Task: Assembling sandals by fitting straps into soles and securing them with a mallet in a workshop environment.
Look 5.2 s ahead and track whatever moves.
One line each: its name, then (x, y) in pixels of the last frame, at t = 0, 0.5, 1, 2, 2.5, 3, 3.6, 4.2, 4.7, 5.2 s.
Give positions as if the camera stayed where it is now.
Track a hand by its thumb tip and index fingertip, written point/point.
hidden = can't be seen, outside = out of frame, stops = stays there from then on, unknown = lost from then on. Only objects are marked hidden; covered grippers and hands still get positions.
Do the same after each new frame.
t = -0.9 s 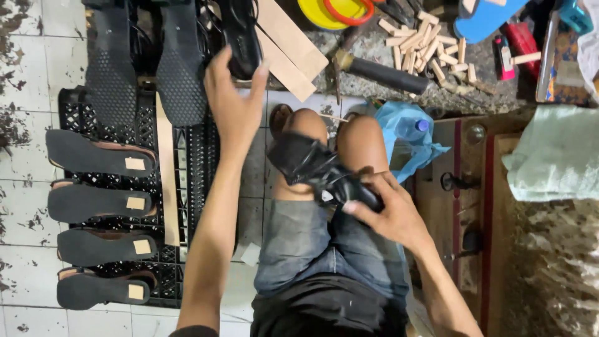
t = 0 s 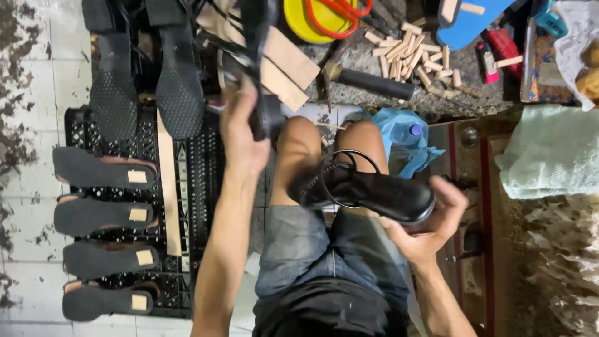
black strappy heeled sandal: (360, 190) (346, 234) (347, 248) (327, 234) (294, 227) (250, 196) (254, 167) (246, 143) hidden hidden
black strappy heeled sandal: (258, 61) (313, 139) (340, 167) (319, 150) (269, 157) (220, 166) (229, 160) hidden hidden hidden
left hand: (255, 89)/(236, 72) (323, 201)/(324, 157) (358, 258)/(336, 186) (331, 214)/(323, 190) (293, 202)/(289, 193) (231, 172)/(246, 173) (237, 152)/(240, 158) (227, 140)/(232, 141) (211, 144)/(218, 141) (200, 151)/(211, 142)
right hand: (381, 219)/(434, 182) (334, 223)/(369, 194) (344, 210)/(388, 194) (329, 211)/(331, 199) (287, 198)/(290, 189) (225, 177)/(236, 169) (250, 167)/(247, 151) (254, 162)/(252, 149) (246, 162)/(244, 151) (213, 145)/(231, 143)

